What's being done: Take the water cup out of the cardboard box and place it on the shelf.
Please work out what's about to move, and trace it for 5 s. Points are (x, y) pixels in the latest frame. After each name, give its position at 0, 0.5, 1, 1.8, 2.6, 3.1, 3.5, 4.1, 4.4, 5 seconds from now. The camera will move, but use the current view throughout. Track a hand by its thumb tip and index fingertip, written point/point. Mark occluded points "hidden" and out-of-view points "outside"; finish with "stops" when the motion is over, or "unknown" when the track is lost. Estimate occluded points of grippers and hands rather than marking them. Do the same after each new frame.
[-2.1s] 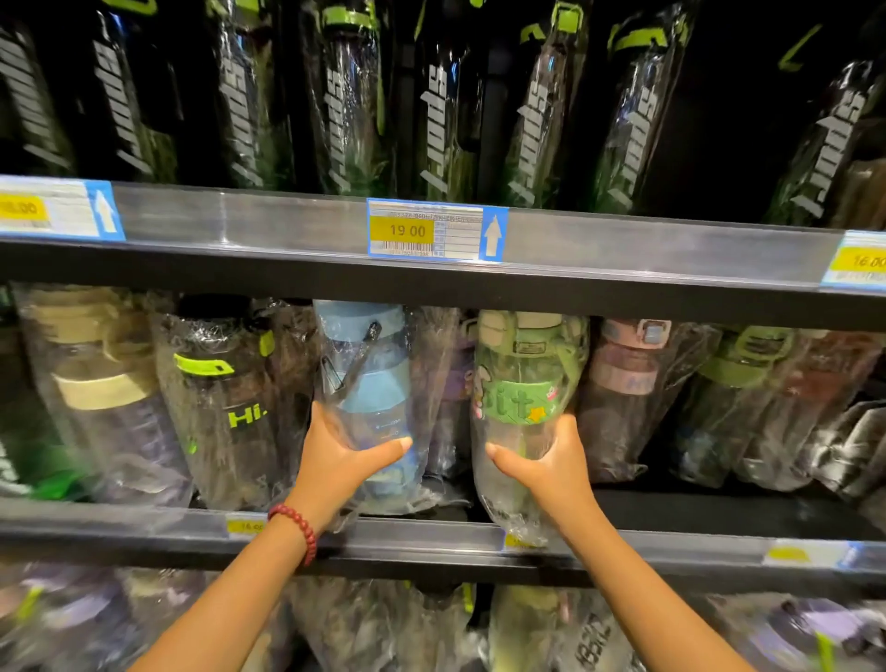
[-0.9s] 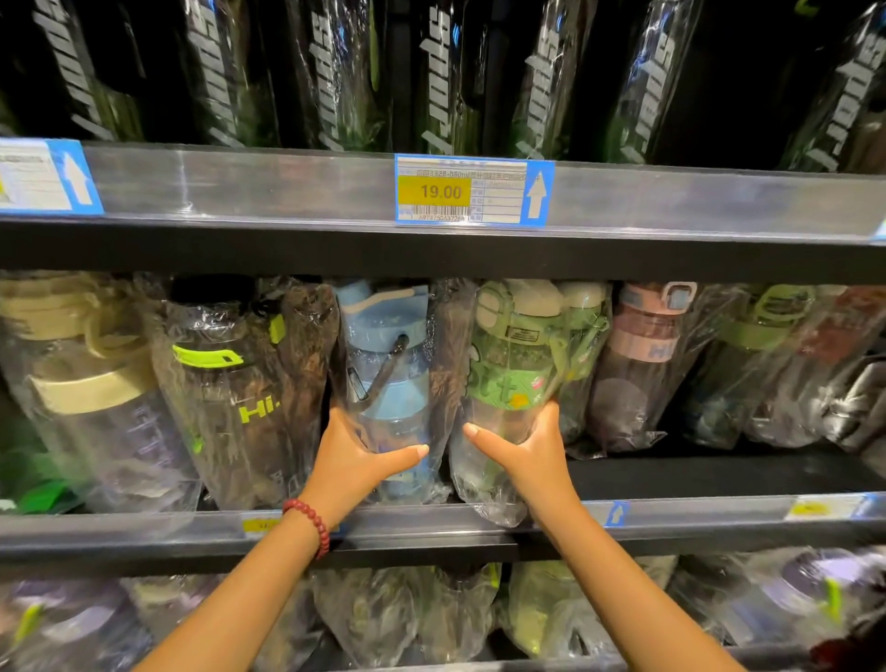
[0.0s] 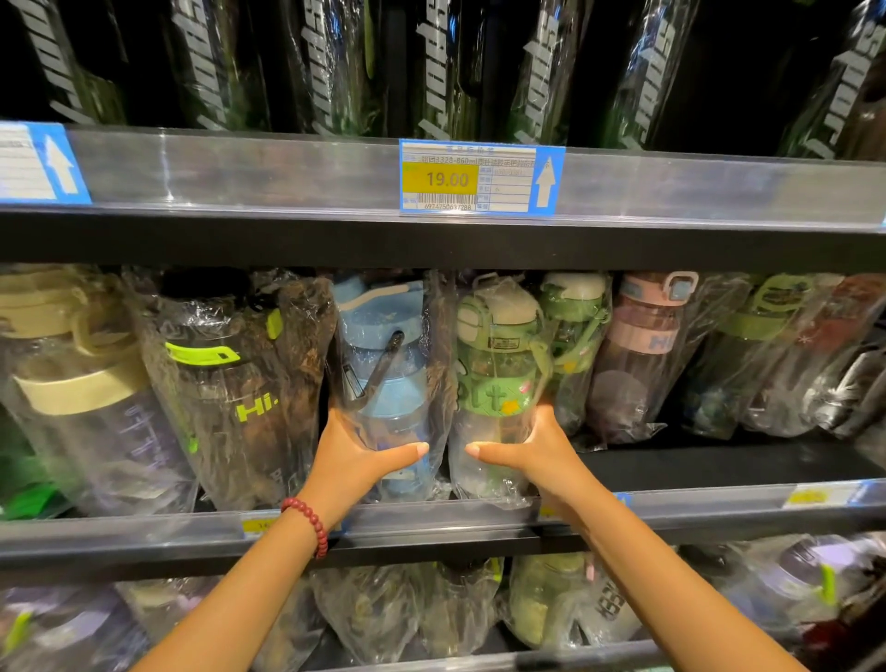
blue bottle with dark strap: (389, 388) (386, 389) (386, 389) (383, 393) (378, 405) stops
left hand: (437, 447)/(384, 390) (429, 448)/(385, 392) (435, 450)/(383, 378) (433, 460)/(395, 394) outside/(265, 620) unknown
right hand: (462, 449)/(500, 408) (487, 474)/(480, 415) (474, 452)/(530, 392) (470, 449)/(520, 398) (513, 583)/(520, 533) outside unknown

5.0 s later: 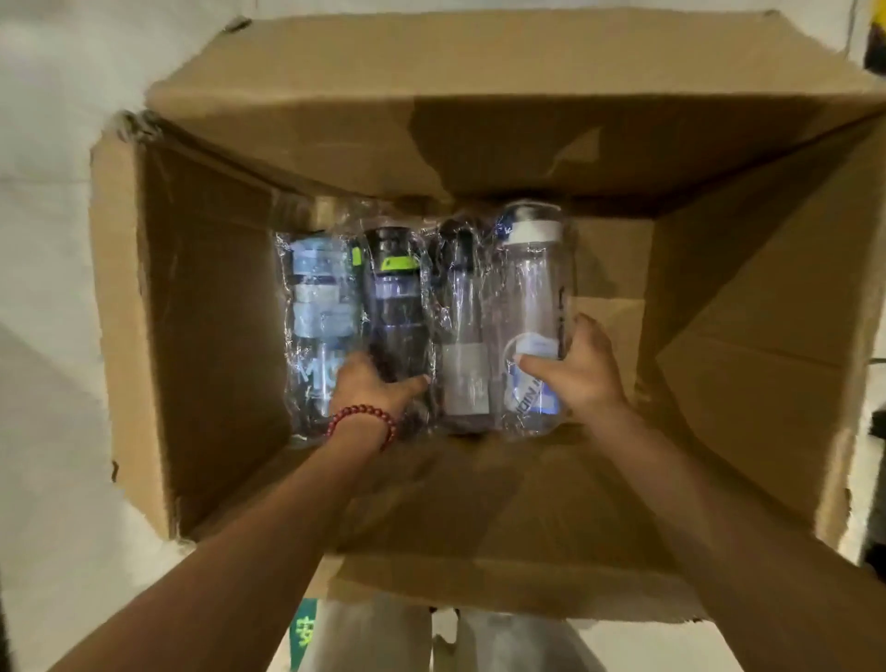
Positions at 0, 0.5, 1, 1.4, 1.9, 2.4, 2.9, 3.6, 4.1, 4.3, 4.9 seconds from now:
dark bottle with lime-green latch: (396, 326) (415, 335) (370, 357) hidden hidden hidden hidden hidden hidden hidden hidden
clear bottle with white lid and blue button: (530, 319) (550, 320) (585, 360) hidden hidden hidden hidden hidden hidden hidden hidden
left hand: (428, 377)/(380, 351) (453, 358)/(380, 341) (427, 390)/(325, 348) unknown
right hand: (502, 359)/(555, 326) (513, 342)/(563, 303) (526, 387)/(595, 339) unknown

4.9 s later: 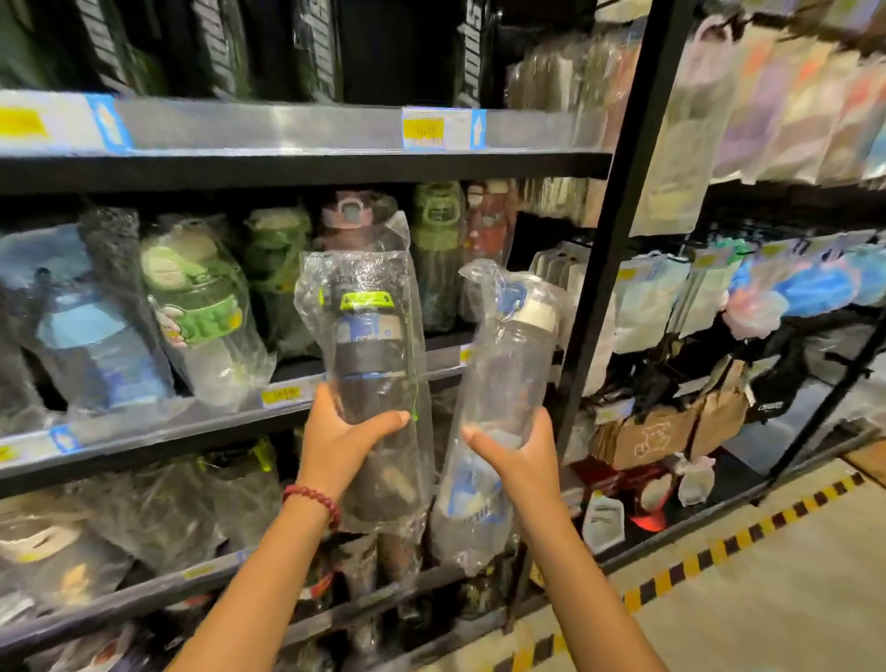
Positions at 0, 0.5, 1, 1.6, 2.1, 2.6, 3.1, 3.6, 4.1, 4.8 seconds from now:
dark bottle with lime-green latch: (374, 395) (353, 318) (345, 293) (325, 284) (322, 279) (313, 288) (307, 291) (305, 289) (300, 289) (306, 282)
clear bottle with white lid and blue button: (496, 416) (489, 287) (487, 272) (490, 259) (470, 256) (427, 270) (398, 270) (386, 272) (378, 271) (380, 265)
left hand: (411, 416)/(365, 372) (382, 320)/(332, 307) (379, 290)/(321, 277) (362, 289)/(288, 274) (353, 278)/(287, 266) (347, 304)/(269, 285) (343, 321)/(278, 297) (347, 324)/(278, 296) (335, 324)/(274, 303) (318, 359)/(257, 332)
right hand: (464, 428)/(506, 388) (454, 301)/(489, 286) (452, 283)/(486, 274) (434, 283)/(469, 276) (417, 289)/(471, 269) (391, 311)/(431, 275) (370, 309)/(406, 285) (369, 321)/(397, 287) (356, 325)/(391, 292) (392, 341)/(409, 314)

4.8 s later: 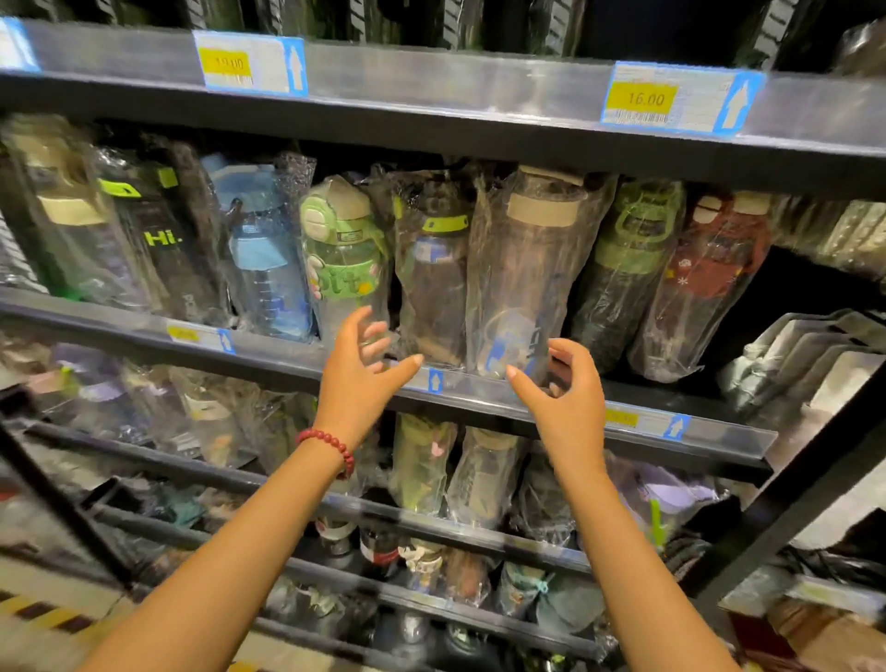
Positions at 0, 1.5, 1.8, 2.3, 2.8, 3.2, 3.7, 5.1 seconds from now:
left hand: (417, 356)/(374, 307) outside outside outside outside outside outside outside
right hand: (506, 367)/(542, 342) outside outside outside outside outside outside outside

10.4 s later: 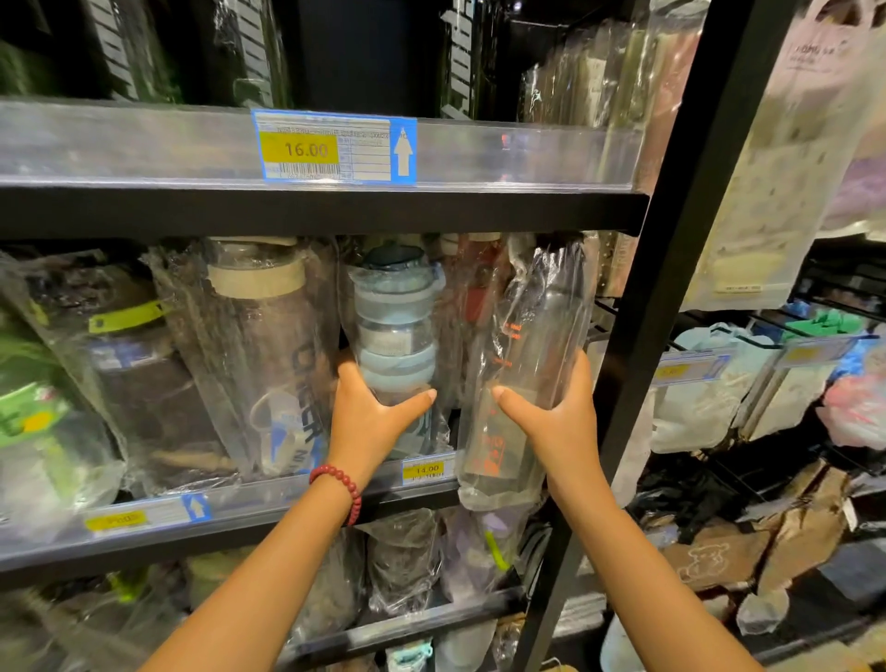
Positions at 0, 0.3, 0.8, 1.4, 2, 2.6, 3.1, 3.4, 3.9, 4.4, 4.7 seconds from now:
smoky gray bottle with black lid: (526, 374) (519, 360) (524, 348) (532, 337) (512, 343) (489, 343) (491, 342) stops
right hand: (489, 386)/(553, 333) (491, 367)/(538, 329) (496, 345)/(542, 321) (495, 338)/(572, 318) (470, 379)/(541, 326) (461, 393)/(509, 323) (451, 395)/(525, 329) (445, 387)/(522, 337) (468, 404)/(534, 321) (462, 409)/(531, 326) (464, 412)/(526, 330)

